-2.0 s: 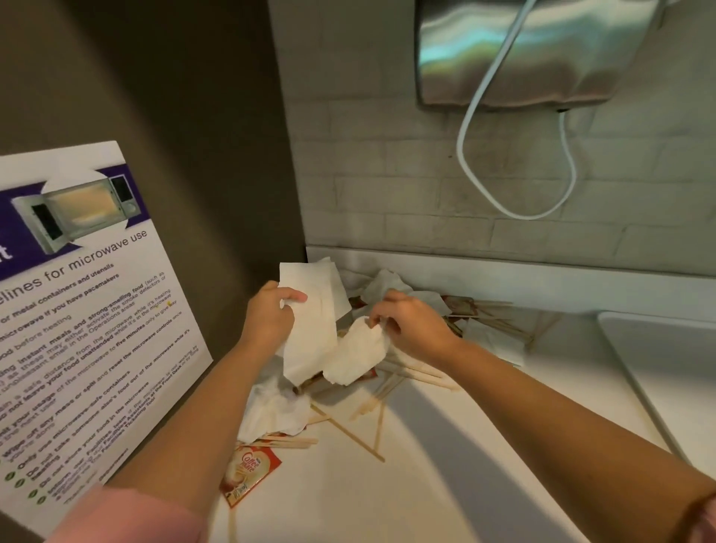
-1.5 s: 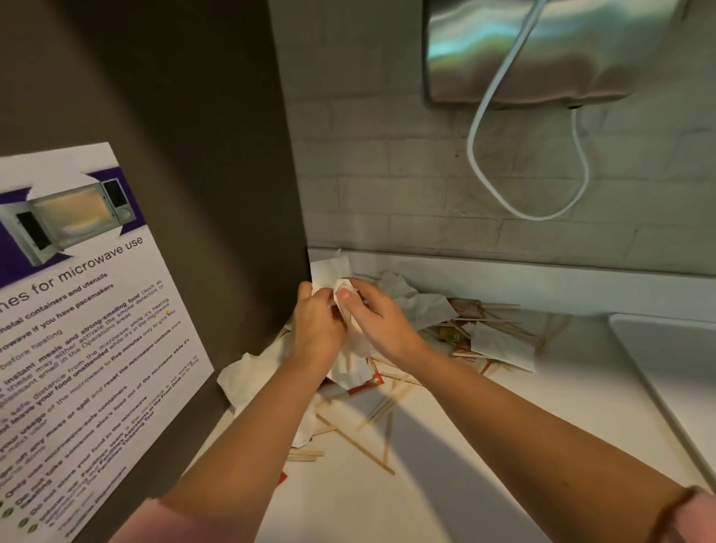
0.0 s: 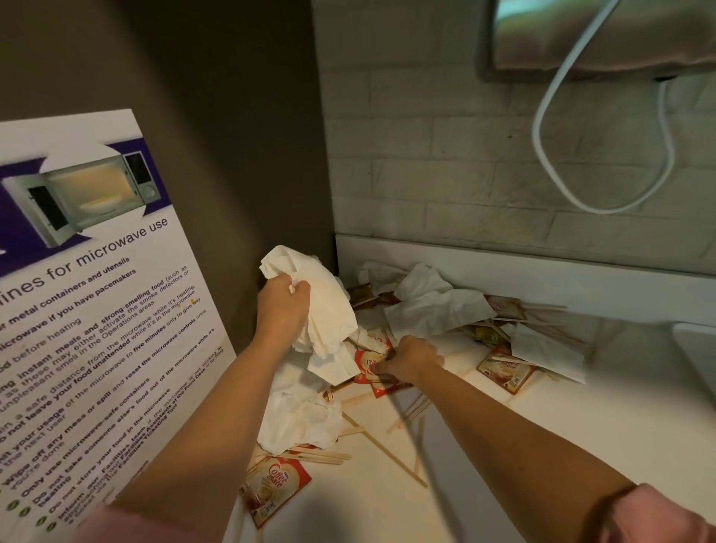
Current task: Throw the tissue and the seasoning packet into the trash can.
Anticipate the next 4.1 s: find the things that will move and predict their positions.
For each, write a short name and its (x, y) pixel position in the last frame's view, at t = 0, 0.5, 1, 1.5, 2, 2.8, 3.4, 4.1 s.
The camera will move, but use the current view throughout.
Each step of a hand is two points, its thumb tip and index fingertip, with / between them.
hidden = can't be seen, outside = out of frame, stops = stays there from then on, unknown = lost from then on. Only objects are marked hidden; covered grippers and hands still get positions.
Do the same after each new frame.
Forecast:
large white tissue: (319, 302) (321, 316) (346, 338) (421, 382) (457, 475) outside hidden hidden
red and cream seasoning packet: (378, 372) (398, 346) (442, 333) (477, 341) (491, 443) outside hidden hidden
left hand: (301, 278)/(301, 294) (304, 288)/(306, 297) (320, 301)/(319, 290) (397, 332)/(388, 312) (442, 387)/(433, 358) outside unknown
right hand: (370, 365)/(398, 354) (394, 343)/(406, 323) (434, 321)/(432, 280) (458, 322)/(464, 294) (463, 419)/(468, 383) outside unknown

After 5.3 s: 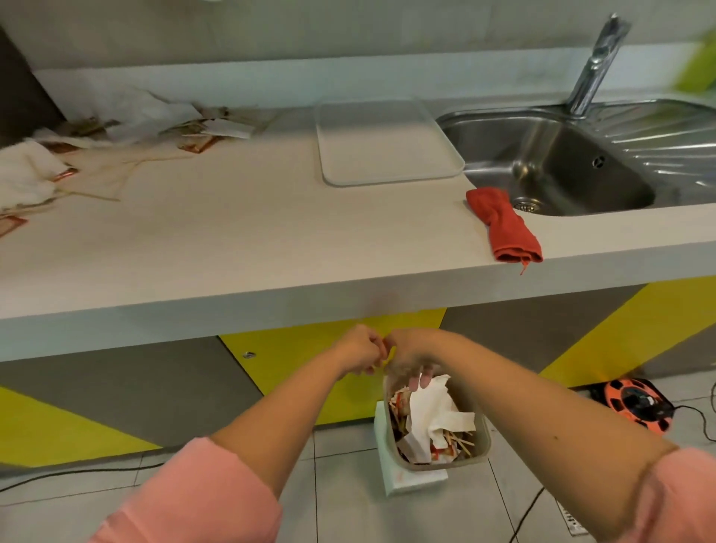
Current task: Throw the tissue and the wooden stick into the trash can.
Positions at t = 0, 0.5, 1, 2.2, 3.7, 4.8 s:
crumpled white tissue: (25, 174) (25, 174) (25, 174) (28, 175) (84, 132) (144, 142)
flat folded white tissue: (227, 129) (227, 129) (227, 129) (227, 129) (227, 129) (158, 85)
left hand: (371, 354)/(385, 358) (250, 295)/(252, 299) (45, 245)/(61, 250) (12, 169)/outside (65, 98)/(63, 90) (111, 117)/(134, 120)
right hand: (385, 376)/(386, 366) (251, 303)/(260, 302) (68, 254)/(83, 251) (73, 177)/(77, 182) (68, 116)/(72, 117) (152, 67)/(154, 69)

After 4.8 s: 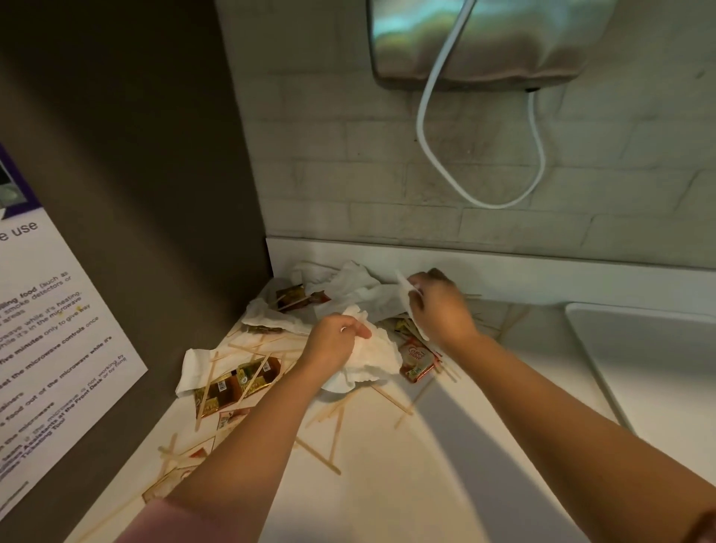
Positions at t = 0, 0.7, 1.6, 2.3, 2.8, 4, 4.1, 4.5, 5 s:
crumpled white tissue: (366, 353) (348, 328) (355, 337) (356, 345) (348, 326) (385, 311) (384, 311) (384, 311) (368, 315)
red and cream seasoning packet: (417, 362) (417, 362) (417, 335) (363, 335) (355, 342) (376, 327) (375, 327) (375, 327) (360, 329)
wooden stir sticks: (509, 322) (509, 322) (509, 322) (509, 322) (509, 322) (474, 316) (469, 317) (453, 325) (480, 332)
left hand: (348, 331)/(371, 338) (330, 310)/(332, 317) (337, 325)/(337, 330) (361, 317)/(364, 325) (367, 309)/(362, 311) (379, 304)/(376, 302) (378, 303)/(375, 302) (377, 304)/(373, 303) (363, 307)/(360, 306)
right hand: (414, 285)/(410, 279) (414, 316)/(417, 315) (418, 310)/(415, 320) (371, 309)/(373, 308) (355, 319)/(361, 312) (471, 318)/(478, 319) (468, 315)/(473, 315) (468, 335)/(468, 330) (479, 340)/(488, 325)

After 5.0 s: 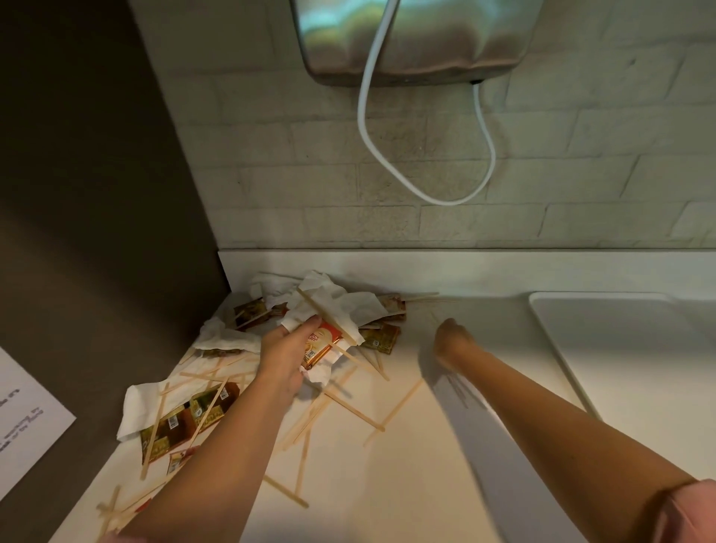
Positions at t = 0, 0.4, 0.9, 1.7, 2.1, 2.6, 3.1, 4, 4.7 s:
crumpled white tissue: (326, 330) (323, 332) (316, 332) (322, 384) (342, 452) outside outside outside outside
red and cream seasoning packet: (320, 344) (318, 344) (311, 343) (331, 384) (351, 448) outside outside outside hidden
wooden stir sticks: (445, 334) (442, 280) (401, 309) (368, 357) (384, 467) hidden hidden hidden hidden
left hand: (323, 319)/(319, 319) (321, 319)/(316, 319) (314, 317)/(309, 317) (334, 358)/(331, 357) (360, 416)/(355, 420) outside outside outside outside
right hand: (447, 340)/(455, 324) (450, 285)/(453, 289) (396, 318)/(390, 303) (345, 338)/(340, 345) (356, 390)/(357, 407) outside outside outside outside

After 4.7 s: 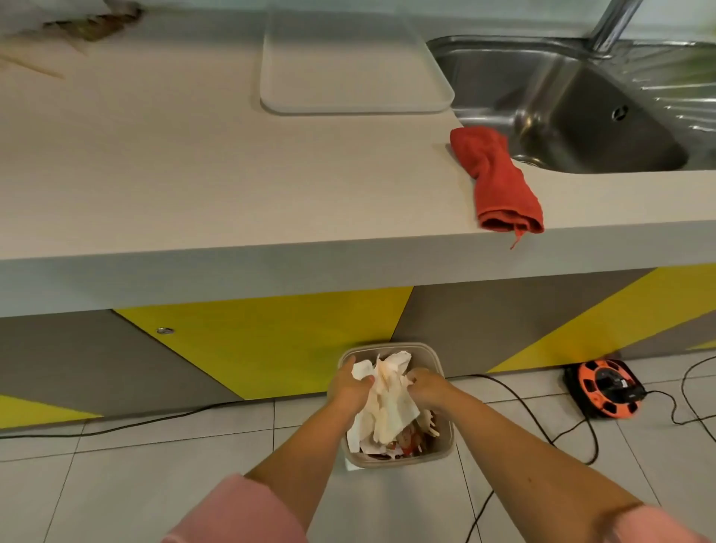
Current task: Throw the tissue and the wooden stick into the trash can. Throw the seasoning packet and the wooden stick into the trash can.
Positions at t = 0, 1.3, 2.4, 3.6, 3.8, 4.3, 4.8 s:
left hand: (370, 373)/(351, 355) outside outside outside outside outside outside
right hand: (410, 389)/(407, 398) outside outside outside outside outside outside

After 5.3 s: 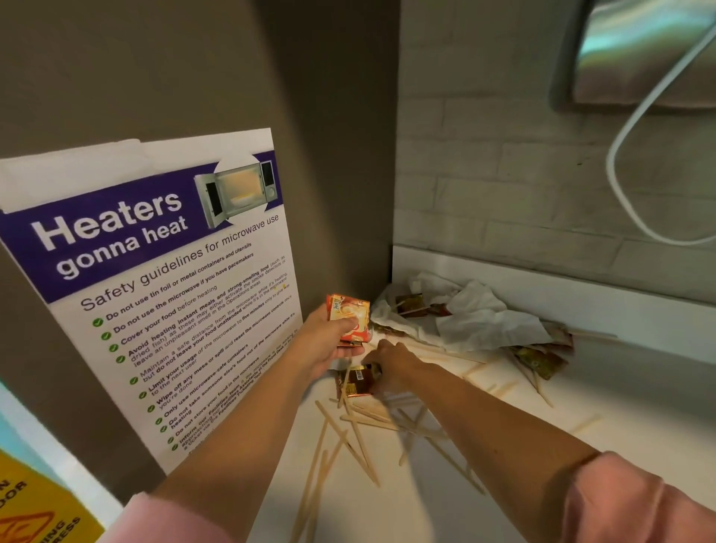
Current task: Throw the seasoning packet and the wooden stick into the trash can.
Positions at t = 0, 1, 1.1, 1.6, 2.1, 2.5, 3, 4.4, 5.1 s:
red and cream seasoning packet: (347, 318) (358, 332) (360, 333) (361, 330) (362, 327) hidden hidden hidden hidden
red and cream seasoning packet: (351, 319) (360, 332) (362, 333) hidden hidden hidden hidden hidden hidden
brown and gold seasoning packet: (360, 380) (420, 342) (426, 341) (388, 340) (360, 338) (361, 344) (363, 347) (515, 474) outside
wooden stir sticks: (380, 420) (380, 420) (380, 420) (380, 420) (372, 421) (395, 408) (411, 388) (527, 418) outside
left hand: (357, 320)/(355, 306) (364, 331)/(361, 322) (365, 333)/(362, 326) (391, 327)/(389, 321) (362, 334)/(354, 320) (363, 338)/(356, 323) (365, 342)/(358, 324) (502, 431)/(506, 412) outside
right hand: (366, 389)/(362, 360) (409, 330)/(417, 317) (413, 324)/(425, 303) (387, 323)/(389, 318) (368, 444)/(388, 409) (407, 411)/(401, 401) (422, 407)/(414, 384) (519, 428)/(515, 443) outside

